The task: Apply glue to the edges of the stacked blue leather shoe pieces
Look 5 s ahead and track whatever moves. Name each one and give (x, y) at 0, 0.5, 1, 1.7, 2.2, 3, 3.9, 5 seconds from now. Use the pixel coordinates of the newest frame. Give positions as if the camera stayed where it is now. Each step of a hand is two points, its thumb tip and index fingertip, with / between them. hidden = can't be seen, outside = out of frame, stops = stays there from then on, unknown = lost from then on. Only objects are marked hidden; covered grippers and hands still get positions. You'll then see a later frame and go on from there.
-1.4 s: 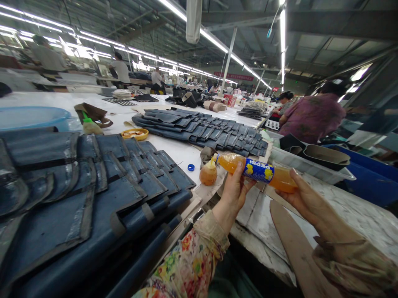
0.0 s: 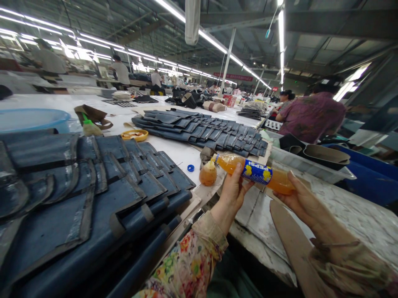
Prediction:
Pepsi bottle of amber glue: (254, 171) (252, 173) (250, 178) (245, 183) (246, 185) (245, 190) (236, 219) (211, 245)
left hand: (240, 164)/(241, 162) (239, 165)/(239, 164) (241, 167)/(238, 165) (240, 170)/(235, 170) (240, 173)/(235, 171) (240, 176)/(235, 175) (233, 209)/(224, 200) (220, 247)/(207, 223)
right hand: (285, 174)/(278, 172) (280, 177)/(273, 175) (274, 185)/(267, 183) (268, 190)/(259, 190) (266, 193)/(259, 192) (266, 198)/(259, 197) (253, 230)/(244, 229) (236, 160)/(231, 152)

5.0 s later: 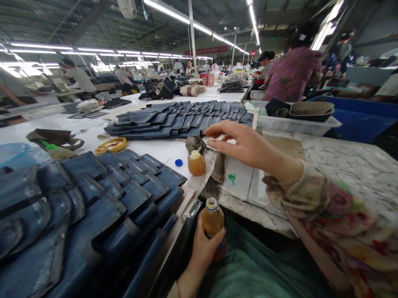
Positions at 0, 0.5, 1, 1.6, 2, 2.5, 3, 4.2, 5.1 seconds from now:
Pepsi bottle of amber glue: (215, 229) (216, 223) (215, 217) (226, 221) (226, 174) (222, 180) (232, 210) (259, 239) (262, 258)
blue bottle cap: (178, 162) hidden hidden (259, 168) (270, 175) (269, 181) (268, 181) (271, 202) (275, 220)
left hand: (223, 229)/(207, 211) (226, 230)/(213, 209) (224, 228)/(211, 208) (234, 214)/(221, 195) (225, 159)/(219, 158) (219, 164)/(214, 164) (231, 191)/(224, 188) (280, 248)/(267, 215) (288, 268)/(272, 234)

